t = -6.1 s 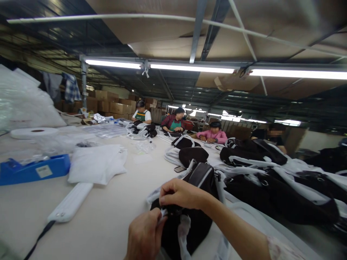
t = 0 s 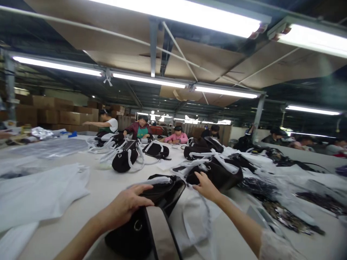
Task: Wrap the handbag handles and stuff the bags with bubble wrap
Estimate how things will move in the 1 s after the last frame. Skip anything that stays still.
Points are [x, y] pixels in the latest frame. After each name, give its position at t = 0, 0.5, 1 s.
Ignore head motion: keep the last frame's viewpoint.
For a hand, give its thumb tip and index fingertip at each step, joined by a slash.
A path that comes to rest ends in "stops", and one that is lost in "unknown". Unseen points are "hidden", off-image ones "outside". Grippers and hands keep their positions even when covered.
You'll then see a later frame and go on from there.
black handbag with wrapped handles: [149, 217] [160, 211] [160, 212]
left hand: [136, 204]/[155, 207] [155, 227]/[152, 233] [136, 198]/[139, 200]
right hand: [193, 185]/[188, 179] [175, 229]/[166, 206] [185, 205]/[166, 172]

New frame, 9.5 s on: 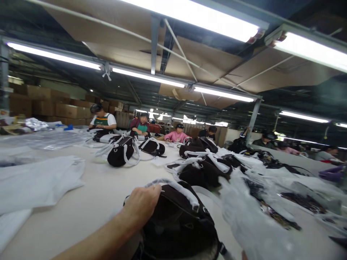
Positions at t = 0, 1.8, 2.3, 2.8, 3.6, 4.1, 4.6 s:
black handbag with wrapped handles: [173, 227] [170, 225] [164, 226] [164, 227] [168, 224] [168, 218] [154, 216]
clear bubble wrap stuffing: hidden hidden [184, 244] [182, 232] [179, 216] [206, 233] [166, 214]
left hand: [151, 194]/[156, 197] [169, 211]/[173, 213] [164, 209]/[167, 208] [164, 203]/[167, 201] [159, 239]/[158, 221] [167, 248]/[161, 245] [145, 218]/[142, 226]

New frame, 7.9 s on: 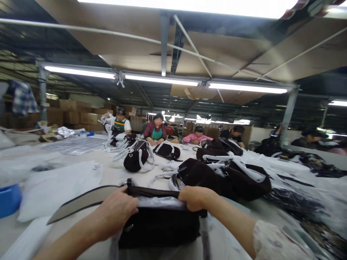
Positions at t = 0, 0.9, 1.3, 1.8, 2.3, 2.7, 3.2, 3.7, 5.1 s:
black handbag with wrapped handles: [162, 220] [154, 215] [149, 213] [149, 211] [152, 212] [141, 212] [147, 222] [152, 224] [160, 226]
clear bubble wrap stuffing: hidden [182, 197] [182, 197] [168, 201] [156, 205] [169, 213] stops
left hand: [134, 205]/[131, 214] [106, 196]/[105, 186] [152, 182]/[157, 178] [130, 224]/[138, 203] [121, 202]/[131, 191] [142, 171]/[142, 179] [146, 175]/[152, 167] [145, 212]/[152, 192] [123, 178]/[134, 179]
right hand: [192, 204]/[185, 209] [144, 202]/[144, 205] [146, 227]/[138, 208] [163, 227]/[150, 225] [160, 199]/[159, 206] [157, 204]/[160, 208] [139, 182]/[144, 168] [145, 175]/[144, 169] [156, 181]/[156, 179]

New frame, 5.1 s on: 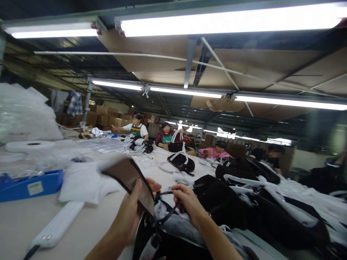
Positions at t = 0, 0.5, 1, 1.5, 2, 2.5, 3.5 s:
black handbag with wrapped handles: [176, 238] [178, 239] [177, 240] [179, 235] [179, 235] [176, 238] [183, 238]
left hand: [148, 180]/[156, 183] [176, 184]/[172, 185] [163, 205]/[170, 197] [159, 195]/[165, 188] [169, 196]/[167, 197] [165, 194]/[166, 191] [165, 181]/[173, 178]
right hand: [174, 191]/[173, 188] [184, 175]/[173, 178] [178, 194]/[171, 192] [179, 190]/[175, 186] [173, 189]/[172, 187] [176, 202]/[168, 191] [188, 196]/[193, 199]

